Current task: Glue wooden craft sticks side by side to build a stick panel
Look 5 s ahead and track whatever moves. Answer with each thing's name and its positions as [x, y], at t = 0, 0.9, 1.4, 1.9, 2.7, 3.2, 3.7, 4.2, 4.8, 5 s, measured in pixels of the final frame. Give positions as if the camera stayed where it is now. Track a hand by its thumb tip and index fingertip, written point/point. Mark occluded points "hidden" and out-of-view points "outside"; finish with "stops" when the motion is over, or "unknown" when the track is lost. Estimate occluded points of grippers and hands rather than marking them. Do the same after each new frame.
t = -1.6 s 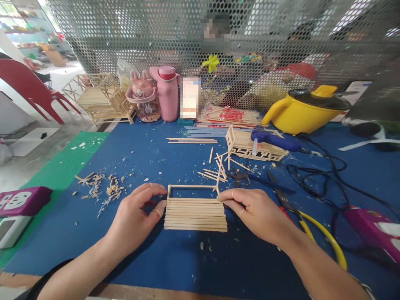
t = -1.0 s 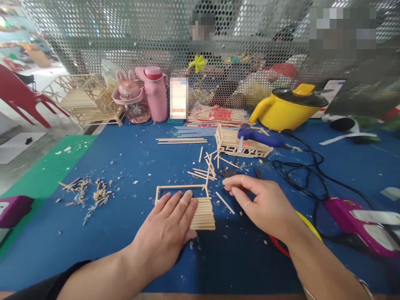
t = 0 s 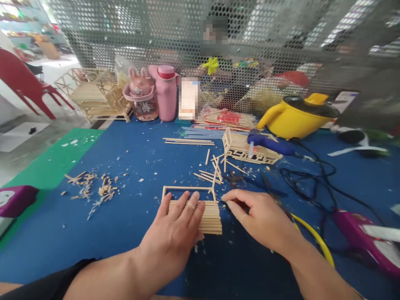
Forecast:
scissors with red and yellow handles: [284, 210] [289, 214] [329, 270] [351, 291] [295, 262] [314, 277] [320, 285] outside [277, 258] [282, 263]
thin wooden stick: hidden hidden hidden hidden [192, 205] [206, 204] [236, 206] [248, 220] [247, 225] [250, 230]
left hand: [203, 227]/[206, 203] [202, 230]/[208, 205] [199, 230]/[209, 207] [207, 200]/[210, 201] [148, 204]/[153, 179] [206, 200]/[206, 205] [240, 202]/[240, 211] [256, 218]/[271, 230] [254, 226]/[259, 243] [254, 235]/[259, 247]
right hand: [230, 200]/[221, 204] [291, 232]/[292, 229] outside/[322, 261] outside outside/[265, 283] outside/[270, 263] [292, 283]/[249, 226] outside/[252, 234] [248, 261]/[250, 243] [261, 268]/[252, 254]

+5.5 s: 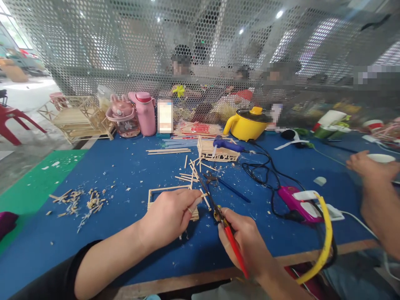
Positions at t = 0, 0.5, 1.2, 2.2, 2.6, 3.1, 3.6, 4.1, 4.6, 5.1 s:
scissors with red and yellow handles: [217, 214] [219, 212] [222, 197] [213, 204] [248, 194] [241, 183] stops
thin wooden stick: [200, 197] [200, 200] [192, 192] [189, 197] [181, 187] [184, 193] [173, 196] [168, 194] [169, 194] [172, 194]
left hand: [196, 201]/[203, 202] [192, 204]/[205, 202] [190, 192]/[198, 190] [198, 197]/[200, 201] [172, 192]/[188, 187] [179, 193]/[189, 194] [145, 182]/[151, 179] [145, 201]/[153, 195] [146, 201]/[156, 198] [149, 203]/[155, 198]
right hand: [218, 223]/[218, 230] [222, 225]/[222, 228] [225, 212]/[219, 204] [212, 209]/[211, 206] [245, 198]/[250, 197] [254, 192]/[248, 190] [204, 190]/[195, 190] [195, 193]/[185, 192] [194, 192]/[185, 191] [197, 193]/[185, 190]

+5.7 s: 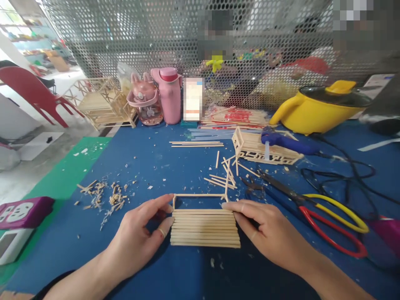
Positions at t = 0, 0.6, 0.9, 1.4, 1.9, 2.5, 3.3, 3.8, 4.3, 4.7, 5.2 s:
blue hot glue gun: [284, 142] [284, 142] [284, 142] [284, 142] [284, 142] [284, 142] [284, 142] [284, 142] [284, 142] [280, 138] [297, 181]
thin wooden stick: [199, 210] [202, 215] [218, 218] hidden hidden hidden [208, 206] [208, 206] [208, 206] [208, 206] [207, 197]
left hand: [166, 217]/[174, 196] [166, 224]/[177, 219] [226, 292]/[224, 225] [220, 244]/[219, 210] [220, 243]/[218, 208] [220, 238]/[216, 206] [213, 234]/[209, 206] [214, 235]/[209, 208] [215, 238]/[210, 208] [208, 231]/[209, 208] [199, 212]/[210, 219]
right hand: [237, 212]/[221, 208] [250, 245]/[224, 216] [252, 248]/[222, 218] [263, 234]/[243, 223] [264, 219]/[246, 217] [227, 231]/[221, 207] [228, 231]/[221, 207] [245, 220]/[229, 207] [300, 180]/[284, 167] [270, 145]/[270, 132] [306, 195]/[316, 213]

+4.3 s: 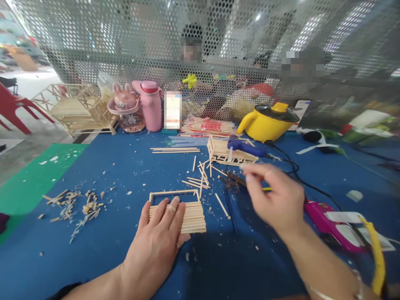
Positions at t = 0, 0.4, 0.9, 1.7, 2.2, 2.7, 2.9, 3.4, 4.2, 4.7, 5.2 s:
blue hot glue gun: [245, 147] [240, 142] [246, 174] [234, 190] [234, 189] [234, 178] [234, 175] [183, 180] [175, 184] [173, 184] [229, 154]
thin wooden stick: [188, 203] [188, 203] [183, 195] [155, 259] [162, 250] [157, 243] [160, 246] [168, 256] [169, 257] [169, 257] [163, 244]
left hand: [187, 227]/[185, 204] [182, 223]/[184, 203] [174, 207]/[184, 213] [156, 244]/[169, 230] [159, 235]/[167, 228] [161, 232]/[168, 227] [160, 232]/[165, 228] [152, 238]/[162, 229] [150, 237]/[161, 231] [149, 237]/[160, 233] [155, 237]/[163, 223]
right hand: [247, 172]/[237, 163] [233, 148]/[233, 138] [248, 181]/[257, 196] [235, 193]/[228, 194] [236, 195]/[226, 191] unknown

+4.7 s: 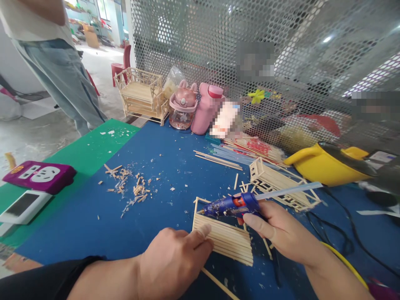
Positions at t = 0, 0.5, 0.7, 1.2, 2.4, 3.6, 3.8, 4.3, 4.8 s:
blue hot glue gun: [234, 205] [292, 192] [311, 188] [297, 181] [304, 187] stops
thin wooden stick: [217, 283] [215, 266] [228, 261] [236, 223] [235, 227] [227, 223] stops
left hand: [198, 251]/[206, 250] [211, 256]/[216, 242] [219, 269]/[226, 237] [223, 221]/[239, 227] [221, 226]/[233, 230] [198, 245]/[197, 207] [199, 245]/[196, 203] [227, 250]/[217, 220] [235, 256]/[222, 222]

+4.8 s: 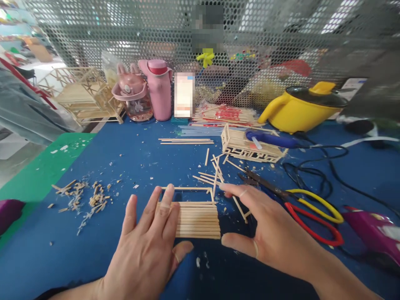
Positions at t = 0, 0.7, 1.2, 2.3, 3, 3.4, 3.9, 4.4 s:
wooden stick panel on a frame: [190, 217] [185, 216] [189, 216] [189, 216] [185, 216] [185, 216] [178, 213] [181, 211]
left hand: [193, 235]/[182, 203] [211, 229]/[208, 204] [211, 230]/[207, 201] [155, 230]/[138, 197] [158, 231]/[140, 198] [158, 232]/[140, 198] [152, 225]/[143, 197] [117, 217]/[117, 207]
right hand: [222, 231]/[221, 189] [217, 234]/[214, 204] [216, 227]/[214, 198] [215, 228]/[212, 200] [218, 233]/[213, 201] [221, 237]/[218, 205] [205, 243]/[194, 205] [203, 234]/[188, 203]

